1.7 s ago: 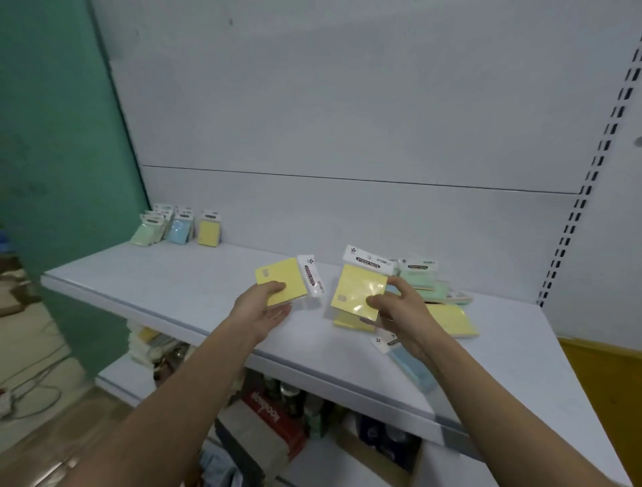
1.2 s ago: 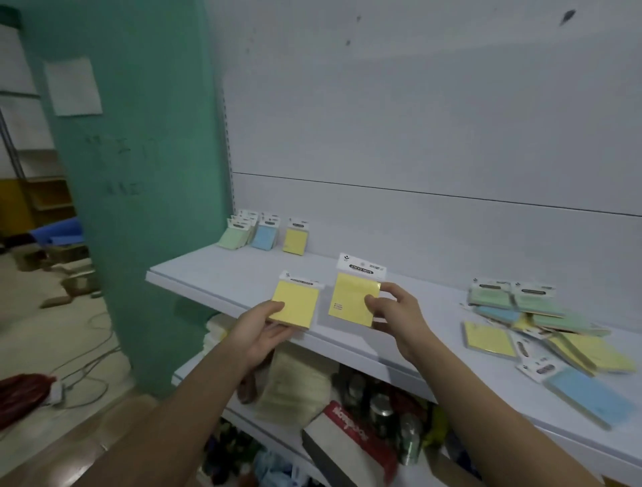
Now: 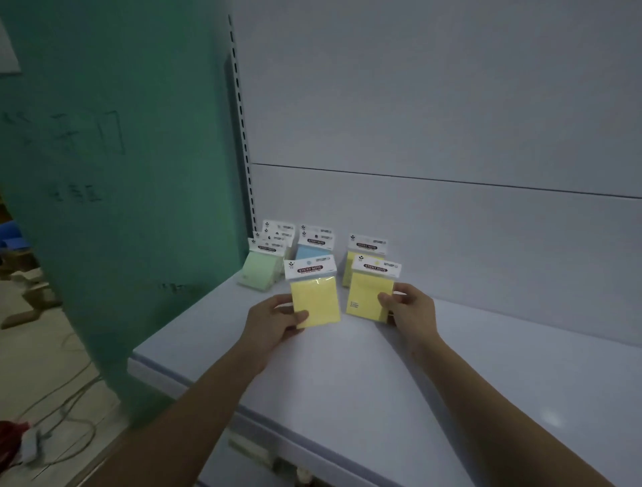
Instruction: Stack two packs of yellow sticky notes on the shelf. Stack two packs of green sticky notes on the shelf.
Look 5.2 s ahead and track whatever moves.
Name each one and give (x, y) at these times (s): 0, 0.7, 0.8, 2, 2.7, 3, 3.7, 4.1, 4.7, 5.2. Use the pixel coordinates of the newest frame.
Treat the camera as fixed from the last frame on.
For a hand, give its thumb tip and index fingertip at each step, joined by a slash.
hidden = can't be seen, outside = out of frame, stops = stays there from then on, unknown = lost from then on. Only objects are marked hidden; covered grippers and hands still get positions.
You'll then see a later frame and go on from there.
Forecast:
yellow sticky note pack: (314, 293) (322, 271) (323, 272) (356, 277) stops
yellow sticky note pack: (371, 290) (366, 273) (365, 273) hidden hidden hidden hidden hidden hidden hidden
left hand: (307, 317)/(301, 301) (312, 289)/(310, 276) (312, 289)/(309, 275) (344, 291)/(336, 285) (342, 291)/(346, 284) (337, 282)/(341, 276) (590, 471)/(561, 427) outside outside outside
right hand: (381, 300)/(383, 292) (371, 281)/(376, 275) (370, 279)/(375, 273) (402, 310)/(412, 304) (404, 309)/(413, 303) (424, 326)/(434, 312) outside outside outside outside

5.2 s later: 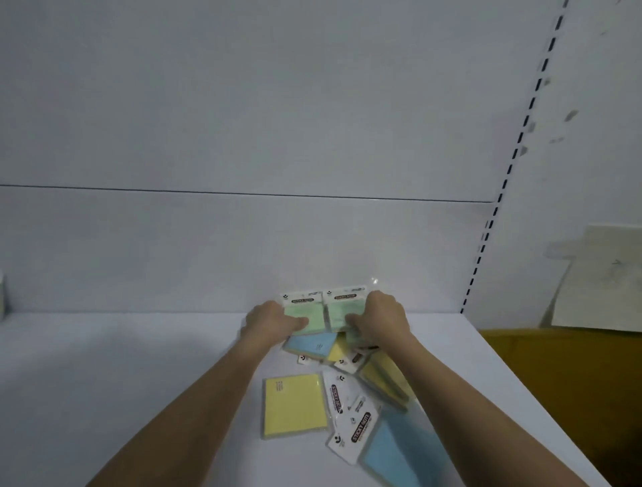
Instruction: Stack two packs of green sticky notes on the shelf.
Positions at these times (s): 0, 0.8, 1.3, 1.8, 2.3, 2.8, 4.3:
green sticky note pack: (304, 312) (116, 370) outside outside outside outside hidden
green sticky note pack: (345, 308) (221, 344) outside outside outside outside outside
left hand: (308, 321)/(290, 325) (84, 403)/(88, 391) outside outside outside outside outside
right hand: (348, 314)/(367, 313) (254, 344)/(245, 347) outside outside outside outside outside

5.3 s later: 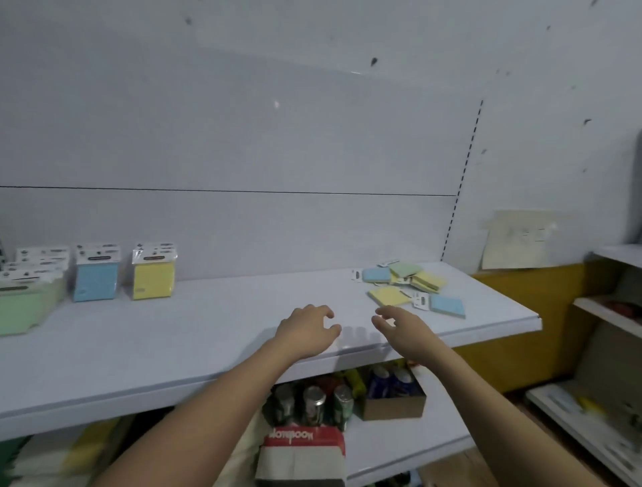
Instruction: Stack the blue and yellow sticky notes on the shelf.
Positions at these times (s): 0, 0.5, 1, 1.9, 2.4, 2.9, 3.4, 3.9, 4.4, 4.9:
blue sticky note pack: (373, 275) (373, 275) (378, 273) (354, 277) (226, 360) (108, 357) (88, 305) (84, 295) (89, 287) (103, 286)
yellow sticky note pack: (427, 279) (427, 279) (423, 281) (398, 267) (281, 310) (185, 313) (171, 284) (153, 281) stops
left hand: (339, 324)/(333, 314) (366, 285)/(364, 280) (383, 276)/(358, 275) (348, 278)/(339, 270) (211, 366)/(196, 359) (84, 362)/(67, 350) (72, 305)/(64, 294) (70, 293)/(61, 280) (71, 281)/(65, 274) (66, 279)/(69, 277)
right hand: (372, 314)/(374, 307) (433, 275)/(435, 276) (430, 278)/(440, 277) (413, 270)/(405, 265) (302, 313)/(297, 308) (205, 312)/(201, 307) (180, 287)/(182, 282) (163, 286)/(171, 281) (179, 270)/(179, 277) (186, 287)/(192, 288)

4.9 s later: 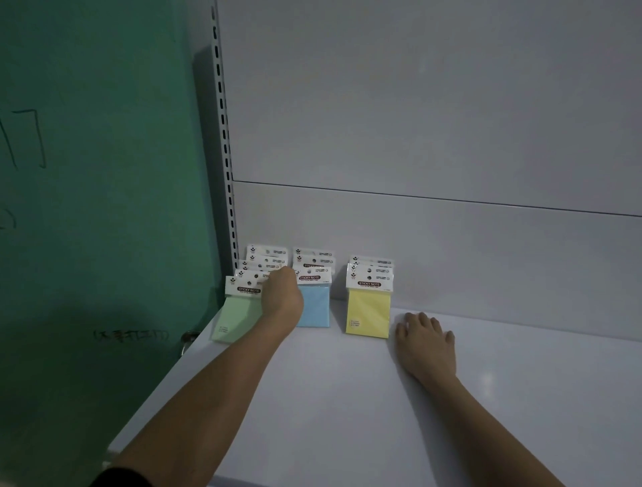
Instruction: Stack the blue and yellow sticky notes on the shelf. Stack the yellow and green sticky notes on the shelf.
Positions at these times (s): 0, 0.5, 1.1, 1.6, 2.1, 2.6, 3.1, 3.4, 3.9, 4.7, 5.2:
yellow sticky note pack: outside outside outside outside outside outside outside outside outside (393, 413) (376, 327)
green sticky note pack: outside outside outside outside outside outside outside outside outside (460, 361) (434, 305)
left hand: (287, 288)/(289, 285) (296, 281)/(294, 256) (401, 338)/(387, 318) outside outside outside outside outside outside (374, 438)/(364, 418) (358, 343)/(354, 328)
right hand: (405, 324)/(407, 323) (408, 324)/(407, 324) (444, 341)/(444, 333) outside outside outside outside outside outside (487, 379)/(476, 368) (446, 324)/(445, 313)

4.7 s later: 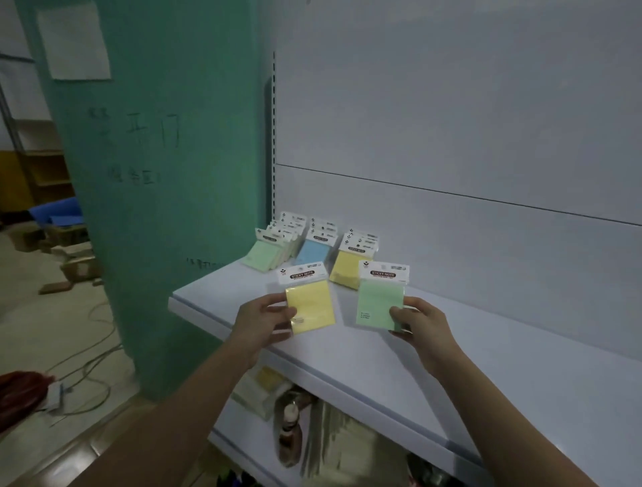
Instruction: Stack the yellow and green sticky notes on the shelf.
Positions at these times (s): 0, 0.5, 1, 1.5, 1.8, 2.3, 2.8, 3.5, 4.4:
yellow sticky note pack: (308, 299) (340, 271) (348, 268) stops
green sticky note pack: (381, 297) (398, 271) (396, 272) (373, 243) (287, 247) (259, 251) stops
left hand: (295, 311)/(292, 299) (326, 280)/(326, 270) (336, 273)/(335, 264) (315, 278)/(321, 277) (252, 288)/(264, 286) (231, 293)/(246, 291) (232, 294)/(250, 289) (376, 385)/(379, 364) outside
right hand: (395, 312)/(391, 304) (405, 287)/(404, 277) (404, 287)/(402, 278) (375, 259)/(377, 252) (287, 258)/(294, 256) (259, 259)/(273, 258) (266, 257)/(269, 263) (421, 396)/(437, 390) outside

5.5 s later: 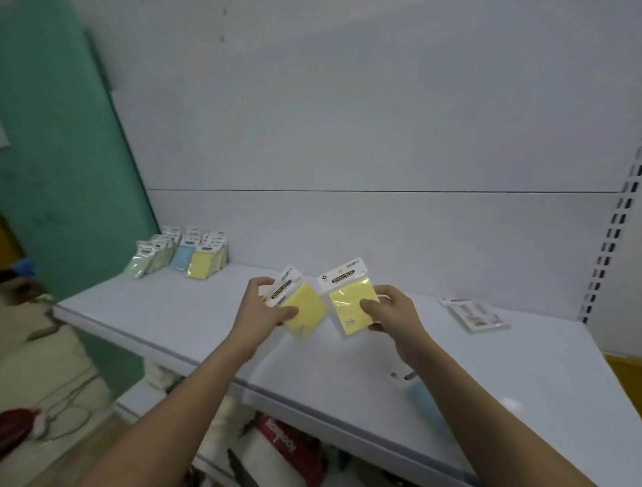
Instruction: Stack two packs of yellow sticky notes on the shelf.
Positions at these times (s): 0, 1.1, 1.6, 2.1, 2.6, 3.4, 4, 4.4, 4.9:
yellow sticky note pack: (299, 304) (94, 301) (137, 269) (160, 272) (160, 276) (196, 269) (200, 269) (181, 268) (181, 268)
yellow sticky note pack: (351, 298) (149, 286) (189, 251) (195, 265) (204, 267) hidden hidden hidden hidden
left hand: (298, 311)/(276, 282) (83, 300)/(84, 290) (125, 270)/(127, 260) (151, 271)/(149, 261) (152, 273)/(150, 263) (186, 265)/(185, 259) (190, 264)/(185, 255) (171, 261)/(177, 258) (268, 362)/(289, 350)
right hand: (365, 304)/(364, 297) (150, 287)/(150, 283) (186, 256)/(189, 253) (191, 266)/(194, 264) (199, 268)/(207, 264) (216, 277)/(229, 277) (219, 278)/(230, 277) (203, 281)/(204, 283) (296, 381)/(298, 386)

